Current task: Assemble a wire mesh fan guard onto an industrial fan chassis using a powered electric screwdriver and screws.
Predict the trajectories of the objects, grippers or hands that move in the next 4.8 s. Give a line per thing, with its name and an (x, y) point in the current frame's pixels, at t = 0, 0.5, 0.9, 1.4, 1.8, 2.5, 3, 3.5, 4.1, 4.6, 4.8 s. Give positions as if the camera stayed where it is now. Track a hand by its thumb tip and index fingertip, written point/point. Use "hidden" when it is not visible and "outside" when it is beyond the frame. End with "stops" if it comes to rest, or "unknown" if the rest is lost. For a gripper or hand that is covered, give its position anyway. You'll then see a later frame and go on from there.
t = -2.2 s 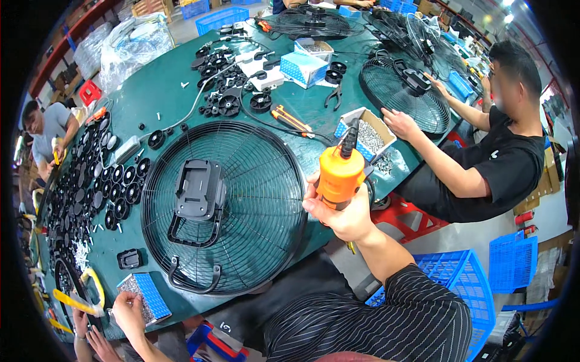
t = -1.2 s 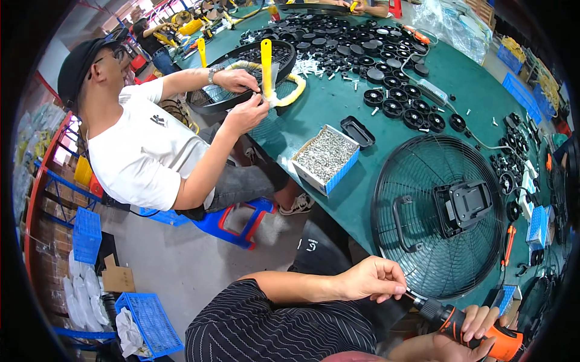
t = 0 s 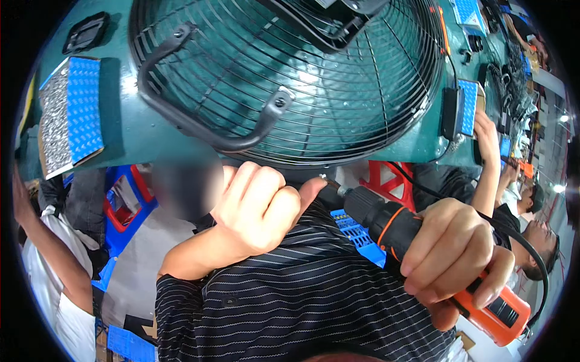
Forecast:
orange and black electric screwdriver: (430, 258) (434, 239) (431, 232) (421, 235) (444, 223) (488, 199) (484, 184) (480, 183) (471, 251) (466, 244) (466, 254)
black wire fan guard assembly with handle: (288, 59) (288, 59) (288, 59) (288, 59) (293, 73) (273, 7) stops
small silver screw: (323, 176) (329, 164) (326, 162) (317, 160) (313, 165) hidden hidden hidden hidden hidden hidden
small silver screw: hidden hidden hidden hidden hidden hidden hidden hidden (302, 208) (319, 207) (320, 206)
left hand: (312, 183)/(280, 203) (319, 175)/(285, 201) (252, 173)/(196, 148) (230, 167)/(199, 97) (203, 152)/(194, 80) (68, 97)/(51, 76) (54, 111)/(53, 107) (44, 125)/(42, 116) (284, 220)/(275, 209) (302, 211)/(298, 200) (302, 208)/(298, 202)
right hand: (435, 324)/(484, 291) (440, 318)/(488, 279) (432, 309)/(482, 274) (404, 316)/(462, 297) (430, 304)/(463, 303) (490, 186)/(511, 165) (475, 167)/(496, 148) (473, 162)/(491, 148) (509, 276)/(530, 231) (501, 259)/(518, 213) (503, 273)/(529, 239)

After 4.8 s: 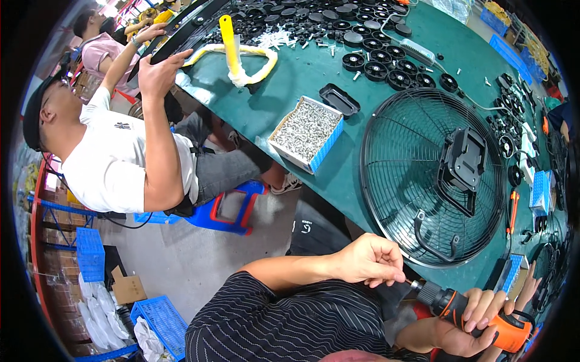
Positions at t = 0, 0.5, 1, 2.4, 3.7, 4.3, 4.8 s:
orange and black electric screwdriver: (473, 317) (471, 320) (474, 306) (457, 287) (489, 290) (509, 261) (498, 307)
black wire fan guard assembly with handle: (433, 177) (433, 177) (433, 177) (433, 177) (422, 194) (433, 189) (439, 201)
small silver screw: (406, 281) (405, 275) (394, 288) hidden (409, 258) hidden hidden
left hand: (397, 278)/(397, 275) (407, 273)/(403, 275) (387, 288)/(394, 286) (404, 261)/(400, 243) (355, 122)/(365, 114) (375, 238)/(356, 185) (295, 128)/(293, 120)
right hand: (495, 335)/(513, 307) (492, 338)/(512, 310) (495, 319)/(508, 294) (446, 320)/(479, 291) (505, 280)/(510, 263) (517, 244)/(514, 238) (499, 296)/(512, 285)

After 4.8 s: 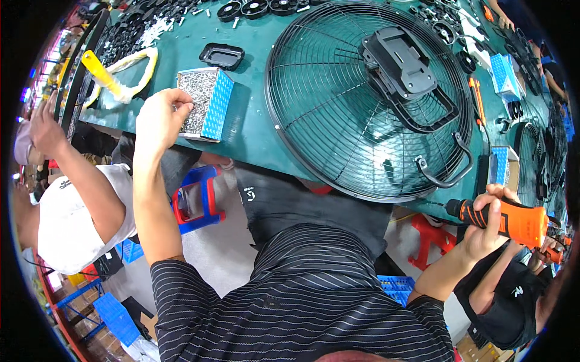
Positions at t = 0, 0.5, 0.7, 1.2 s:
orange and black electric screwdriver: (498, 217) (500, 253) (466, 256) (454, 249)
left hand: (189, 106)/(185, 99) (263, 169)/(263, 169) (350, 236)/(357, 225) (350, 236)/(357, 225)
right hand: (496, 204)/(506, 187) (526, 265)/(535, 228) (516, 277)/(521, 234) (504, 269)/(508, 228)

